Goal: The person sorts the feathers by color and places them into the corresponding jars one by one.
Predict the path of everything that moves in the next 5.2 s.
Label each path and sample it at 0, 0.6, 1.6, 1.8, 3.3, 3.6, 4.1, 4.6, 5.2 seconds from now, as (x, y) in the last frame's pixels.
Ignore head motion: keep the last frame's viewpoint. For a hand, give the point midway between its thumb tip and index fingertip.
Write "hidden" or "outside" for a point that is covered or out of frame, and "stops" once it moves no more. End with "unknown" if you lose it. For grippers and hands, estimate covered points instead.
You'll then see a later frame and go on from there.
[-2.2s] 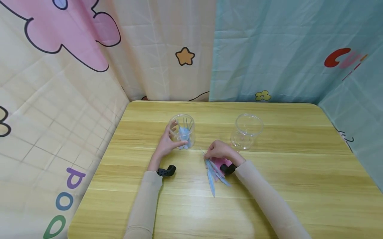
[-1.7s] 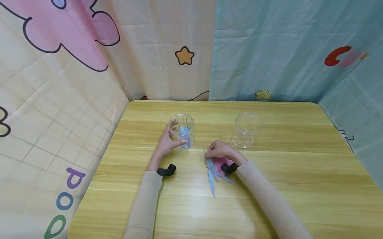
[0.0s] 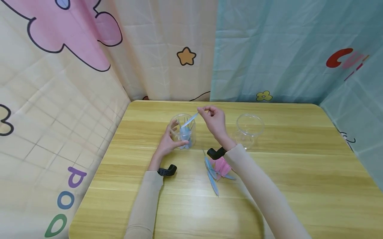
light blue feather: (190, 121) (185, 135) hidden hidden hidden hidden hidden hidden hidden
light blue feather: (228, 177) (228, 177) (228, 177) (228, 177) (226, 176) (225, 177) (219, 177) (206, 148) (191, 118)
right hand: (198, 110) (192, 116) (214, 168) (215, 171) (216, 174) (216, 172) (215, 168) (208, 139) (196, 112)

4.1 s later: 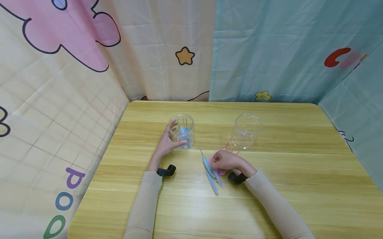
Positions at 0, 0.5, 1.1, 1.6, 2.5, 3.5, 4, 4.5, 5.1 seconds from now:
light blue feather: (218, 177) (205, 148) (190, 118) (185, 135) hidden hidden hidden hidden hidden
light blue feather: (206, 163) (206, 163) (206, 163) (206, 163) (208, 166) (207, 162) (208, 156) (199, 123) (186, 120)
right hand: (214, 168) (207, 139) (195, 113) (196, 118) (200, 158) (199, 158) (201, 145) (201, 110) (188, 108)

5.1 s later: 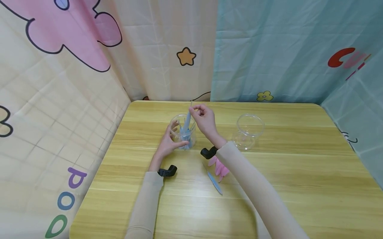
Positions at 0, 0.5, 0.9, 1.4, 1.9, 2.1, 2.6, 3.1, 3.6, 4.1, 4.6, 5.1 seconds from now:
light blue feather: (187, 120) (186, 135) hidden hidden hidden hidden hidden hidden hidden hidden hidden hidden
light blue feather: (214, 182) (214, 182) (214, 182) (214, 181) (214, 177) (215, 175) (213, 172) (199, 135) (187, 122) (186, 136) hidden hidden
right hand: (189, 109) (197, 119) (203, 142) (206, 171) (204, 174) (204, 175) (203, 164) (198, 122) (190, 111) (203, 112) (247, 109) (257, 123)

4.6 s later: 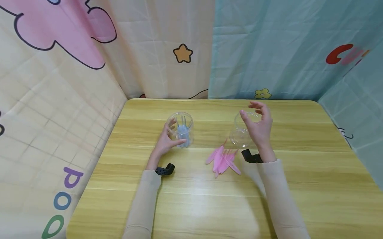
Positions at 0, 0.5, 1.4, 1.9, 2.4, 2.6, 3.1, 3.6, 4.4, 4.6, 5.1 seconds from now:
pink feather: (233, 167) (233, 167) (233, 167) (233, 167) (233, 167) (233, 167) (233, 167) (234, 165) (239, 118) (244, 118) (244, 134)
left hand: (178, 128) (177, 129) (178, 128) (175, 129) (168, 123) (199, 135) (220, 152) (221, 154) (222, 118) (228, 117) (226, 127)
right hand: (245, 107) (255, 120) (247, 128) stops

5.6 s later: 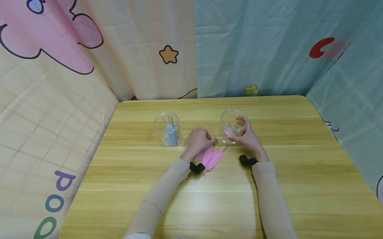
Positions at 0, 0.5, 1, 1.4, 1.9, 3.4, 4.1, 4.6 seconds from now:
pink feather: (207, 153) (207, 153) (208, 153) (208, 148) (222, 119) (229, 133) hidden hidden
left hand: (213, 141) (212, 143) (212, 142) (213, 133) (222, 106) (213, 128) (208, 147) (208, 148)

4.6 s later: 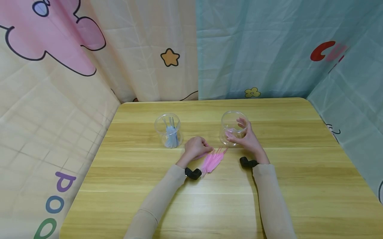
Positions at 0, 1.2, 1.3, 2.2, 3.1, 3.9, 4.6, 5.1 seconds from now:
pink feather: (207, 161) (212, 143) (215, 136) (229, 133) hidden hidden hidden hidden
pink feather: hidden (216, 168) (216, 168) (216, 168) (216, 168) (216, 168) (211, 162) (224, 138)
left hand: (209, 149) (212, 125) (214, 119) (222, 110) (214, 152) (215, 158) (214, 152) (224, 125)

